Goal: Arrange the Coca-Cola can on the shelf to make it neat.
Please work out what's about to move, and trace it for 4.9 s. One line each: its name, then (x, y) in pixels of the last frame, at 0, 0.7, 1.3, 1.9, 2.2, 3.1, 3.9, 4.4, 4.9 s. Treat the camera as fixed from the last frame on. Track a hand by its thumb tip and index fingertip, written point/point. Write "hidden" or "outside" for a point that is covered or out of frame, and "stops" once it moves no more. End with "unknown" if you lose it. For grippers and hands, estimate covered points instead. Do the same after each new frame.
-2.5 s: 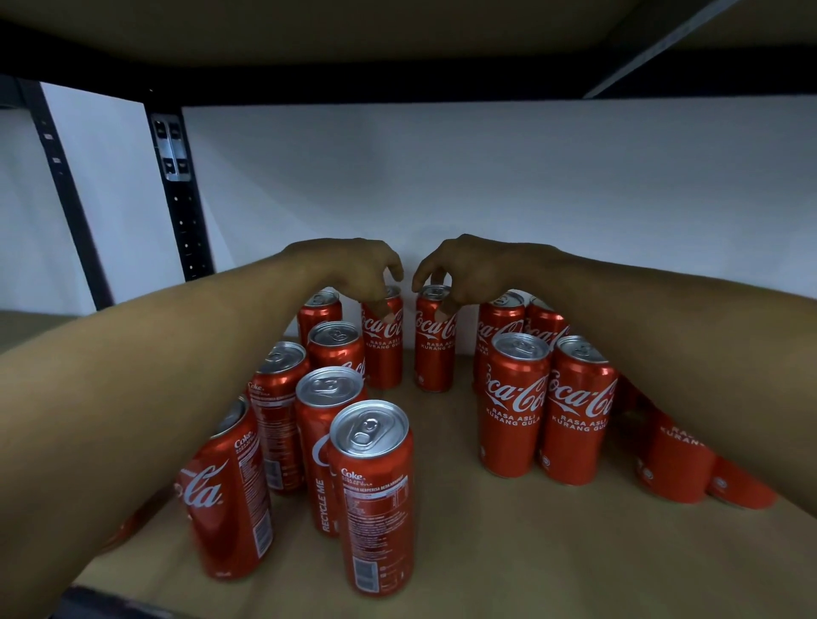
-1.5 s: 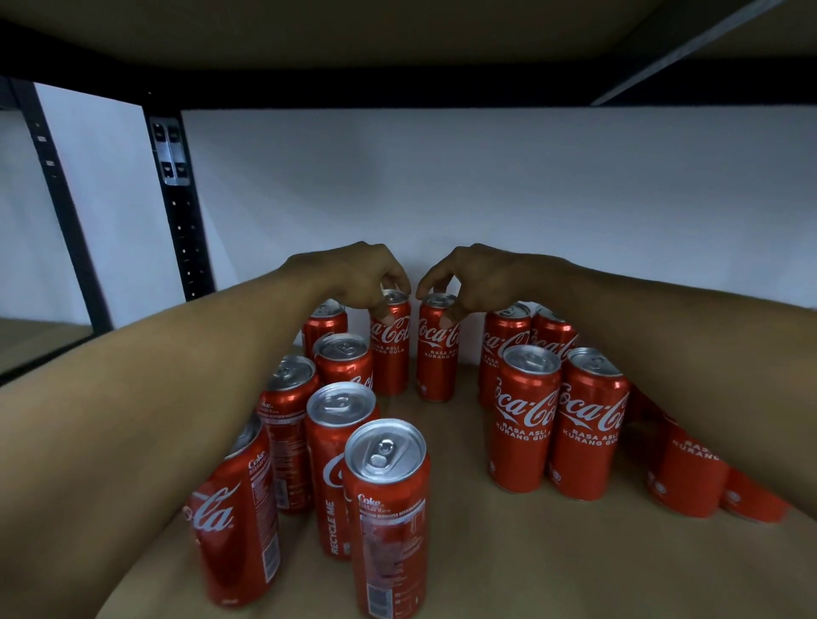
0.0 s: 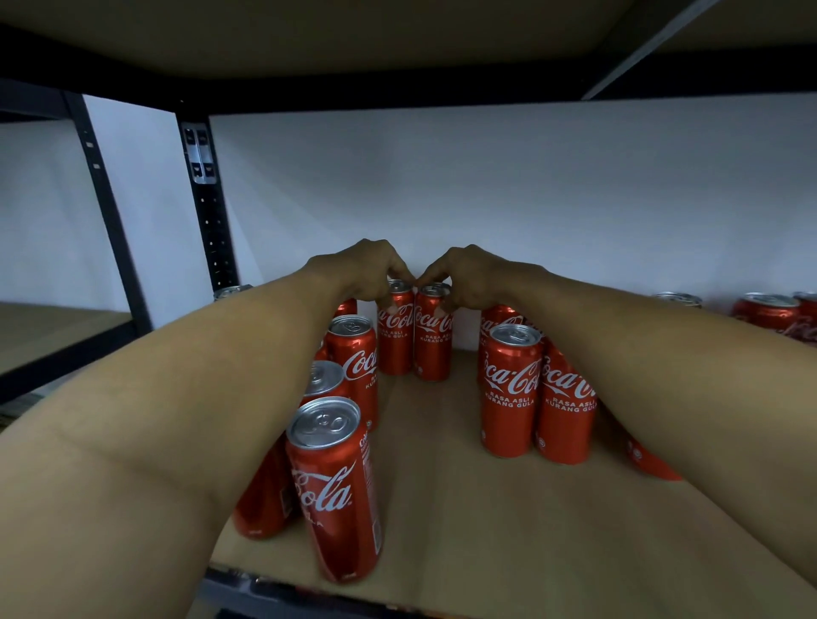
red Coca-Cola can: (396, 332) (371, 319) (372, 316) (372, 303) stops
red Coca-Cola can: (433, 334) (417, 327) (420, 324) (420, 299) stops
red Coca-Cola can: (354, 364) (354, 364) (354, 364) (354, 364) (354, 364) (388, 361) (441, 377) (449, 373) (428, 373)
red Coca-Cola can: (290, 364) (290, 364) (290, 364) (290, 364) (290, 364) (291, 355) (310, 348) (376, 362) (382, 363)
left hand: (389, 308)/(410, 279) (386, 305)/(406, 272) (396, 308)/(406, 282) (390, 307)/(395, 264) (344, 285)/(356, 270) (307, 350)/(330, 327) (308, 362)/(346, 333) (381, 334)/(397, 306) (368, 342)/(397, 311)
right hand: (439, 310)/(417, 281) (435, 306)/(415, 279) (440, 301)/(423, 276) (430, 306)/(422, 268) (363, 305)/(352, 275) (391, 350)/(372, 306) (422, 342)/(422, 315) (451, 353)/(422, 314) (423, 347)/(407, 308)

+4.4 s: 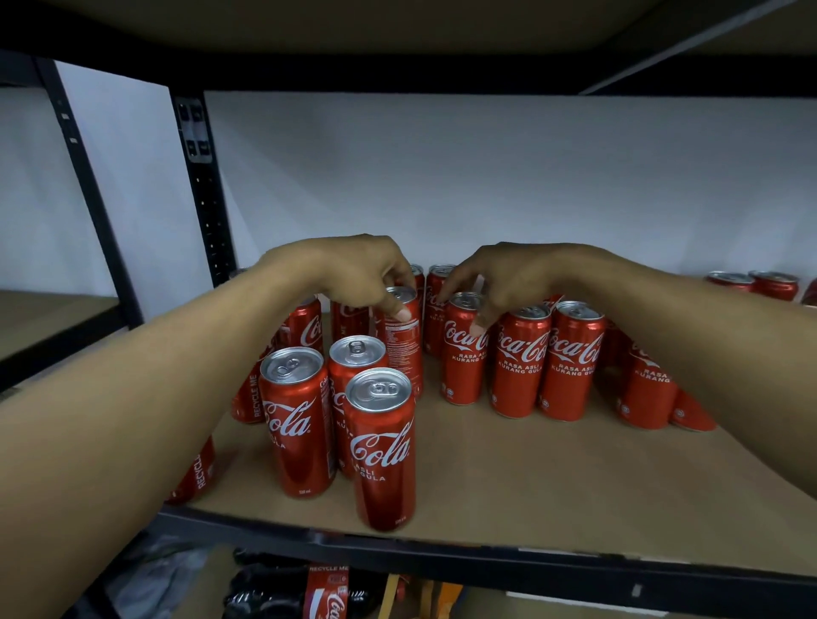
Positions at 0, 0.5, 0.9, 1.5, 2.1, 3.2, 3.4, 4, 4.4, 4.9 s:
red Coca-Cola can: (463, 348) (445, 349) (450, 349) stops
red Coca-Cola can: (350, 319) (350, 319) (350, 319) (350, 319) (350, 319) (350, 319) (350, 319) (325, 301) (345, 298) (334, 298)
red Coca-Cola can: (300, 325) (300, 325) (300, 325) (300, 325) (300, 325) (300, 325) (299, 323) (302, 319) (307, 315) (301, 306)
left hand: (408, 314)/(416, 288) (394, 322)/(416, 292) (420, 318)/(408, 288) (399, 326)/(414, 287) (398, 327)/(413, 291) (316, 298)/(327, 272) (303, 315)/(316, 283) (305, 303)/(329, 275) (306, 289)/(335, 266) (303, 283)/(327, 247)
right hand: (470, 330)/(438, 294) (444, 325)/(424, 289) (454, 326)/(431, 289) (451, 324)/(429, 289) (442, 326)/(423, 291) (390, 260)/(380, 238) (368, 282)/(338, 249) (344, 284)/(325, 259) (351, 280)/(339, 254) (352, 269)/(338, 238)

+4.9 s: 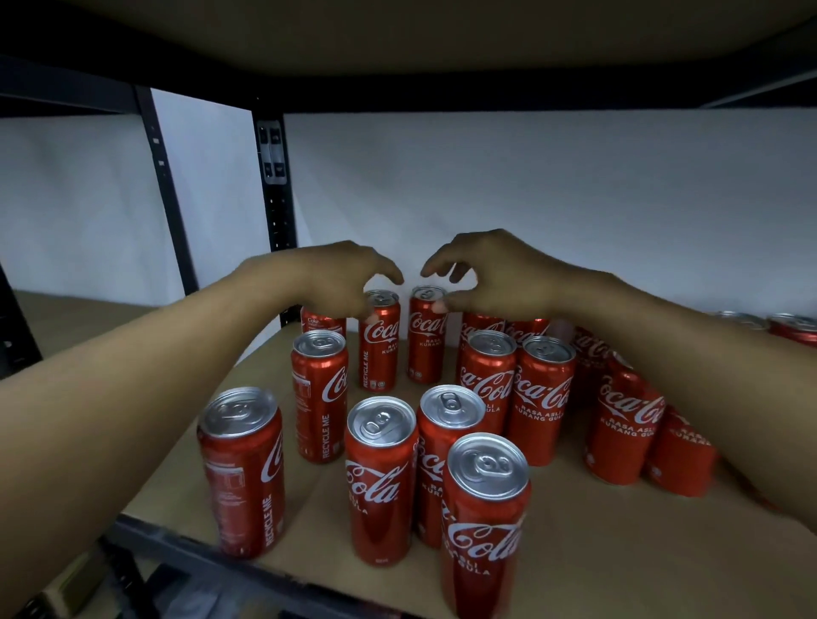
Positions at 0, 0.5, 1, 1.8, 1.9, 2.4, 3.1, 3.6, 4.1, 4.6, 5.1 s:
red Coca-Cola can: (442, 449) (442, 449) (436, 464) (422, 416) (413, 407) (323, 278) (255, 338) (257, 342) (261, 355) stops
red Coca-Cola can: (484, 526) (484, 526) (484, 526) (484, 526) (484, 526) (484, 526) (484, 526) (484, 526) (484, 526) (484, 526) (395, 409)
red Coca-Cola can: (380, 480) (382, 482) (379, 474) (250, 309) (229, 315) (206, 390) (206, 391) (209, 391) (207, 412) stops
left hand: (380, 315)/(405, 275) (417, 473)/(428, 386) (405, 466)/(425, 389) (240, 262)/(252, 221) (228, 281)/(240, 237) (214, 368)/(212, 316) (200, 370)/(181, 313) (207, 371)/(190, 317) (257, 307)/(246, 263) (340, 381)/(363, 352) (332, 378)/(350, 339)
right hand: (436, 304)/(420, 269) (437, 439)/(412, 397) (428, 428)/(419, 407) (397, 368)/(391, 350) (391, 355)/(384, 338) (307, 180)/(311, 196) (231, 304)/(236, 297) (231, 313)/(234, 287) (363, 342)/(340, 328) (522, 539)/(426, 454) (395, 400)/(367, 343)

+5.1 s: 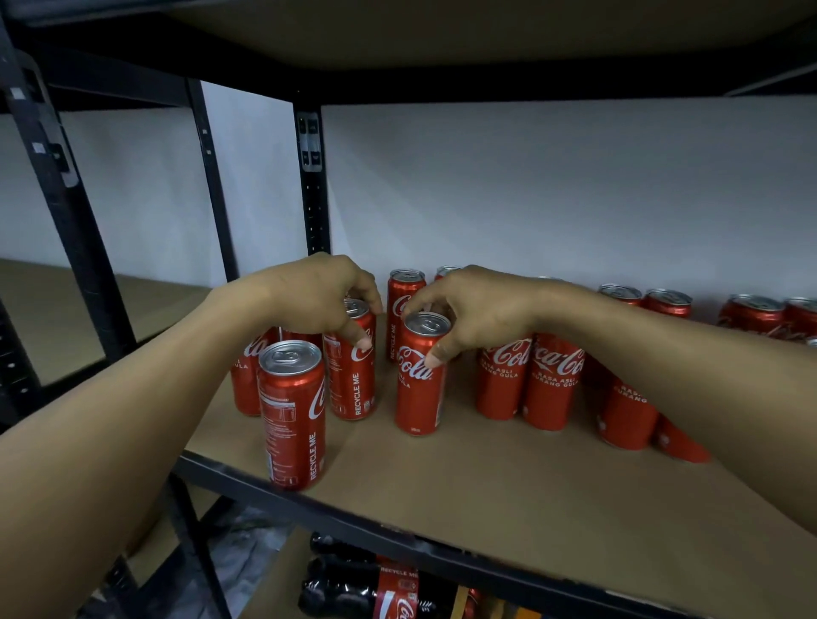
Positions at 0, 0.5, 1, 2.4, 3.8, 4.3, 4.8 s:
red Coca-Cola can: (447, 273) (447, 273) (450, 304) (446, 300) (435, 289) (424, 277) (424, 277)
red Coca-Cola can: (405, 304) (405, 304) (407, 303) (410, 292) (400, 288) (392, 277) (392, 277)
left hand: (368, 343)/(383, 309) (382, 278)/(395, 270) (430, 294)/(422, 267) (407, 282)/(426, 261) (410, 278)/(418, 256) (398, 262)/(399, 243) (358, 341)/(377, 308)
right hand: (424, 361)/(399, 313) (450, 311)/(418, 280) (454, 287)/(436, 261) (435, 278)/(440, 266) (438, 286)/(431, 264) (424, 263)/(422, 241) (427, 346)/(392, 307)

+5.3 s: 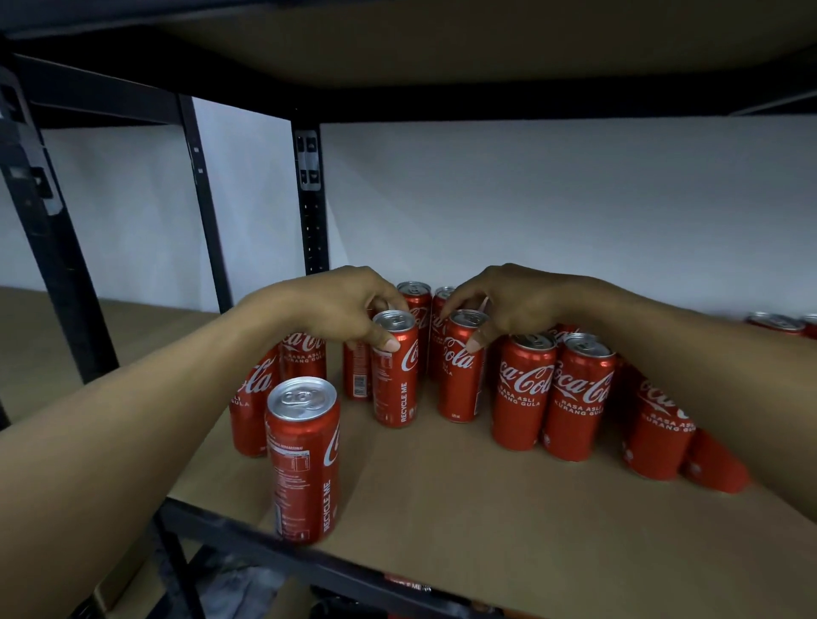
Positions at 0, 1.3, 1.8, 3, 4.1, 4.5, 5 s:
red Coca-Cola can: (462, 366) (461, 371) (461, 372) (454, 371) (454, 370) (448, 370) (445, 371)
red Coca-Cola can: (396, 369) (415, 368) (415, 368) (386, 358) (394, 361) stops
red Coca-Cola can: (359, 368) (361, 337) (344, 339) (325, 348) stops
left hand: (399, 347)/(414, 313) (362, 306)/(380, 281) (357, 315)/(375, 278) (385, 333)/(421, 309) (403, 335)/(415, 297) (416, 338)/(410, 302) (407, 339)/(413, 301)
right hand: (467, 345)/(440, 311) (471, 344)/(440, 311) (468, 351)/(444, 308) (458, 345)/(431, 314) (450, 348)/(438, 309) (437, 344)/(435, 304) (428, 343)/(439, 307)

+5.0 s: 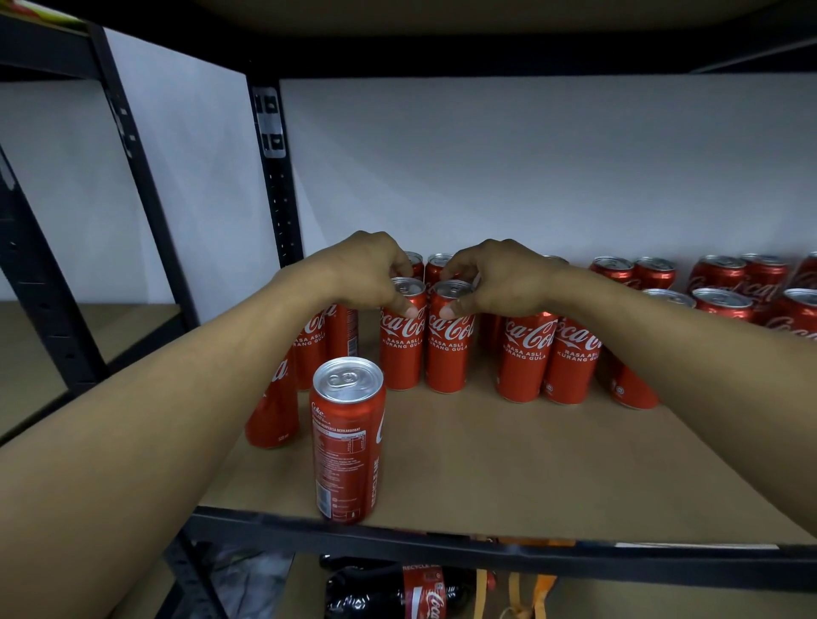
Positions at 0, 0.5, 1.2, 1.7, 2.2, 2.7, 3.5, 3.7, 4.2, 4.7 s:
red Coca-Cola can: (311, 347) (311, 347) (302, 332) (303, 328) (302, 325) (299, 304) (301, 305) (303, 293) stops
red Coca-Cola can: (343, 331) (343, 331) (343, 331) (335, 311) (339, 293) (339, 292) (347, 296) (344, 294) (342, 293) (338, 291)
left hand: (418, 309)/(413, 271) (413, 313)/(409, 270) (307, 300)/(298, 271) (317, 305)/(306, 274) (320, 290)/(289, 281) (326, 266)/(289, 270) (314, 288)/(305, 268) (303, 279)/(319, 249) (299, 273)/(313, 246) (297, 272)/(312, 243)
right hand: (440, 311)/(441, 274) (444, 312)/(436, 274) (368, 268)/(354, 236) (335, 293)/(316, 263) (355, 276)/(320, 248) (333, 274)/(322, 243) (345, 270)/(335, 246) (349, 269)/(333, 245) (340, 269)/(333, 244) (337, 269)/(332, 243)

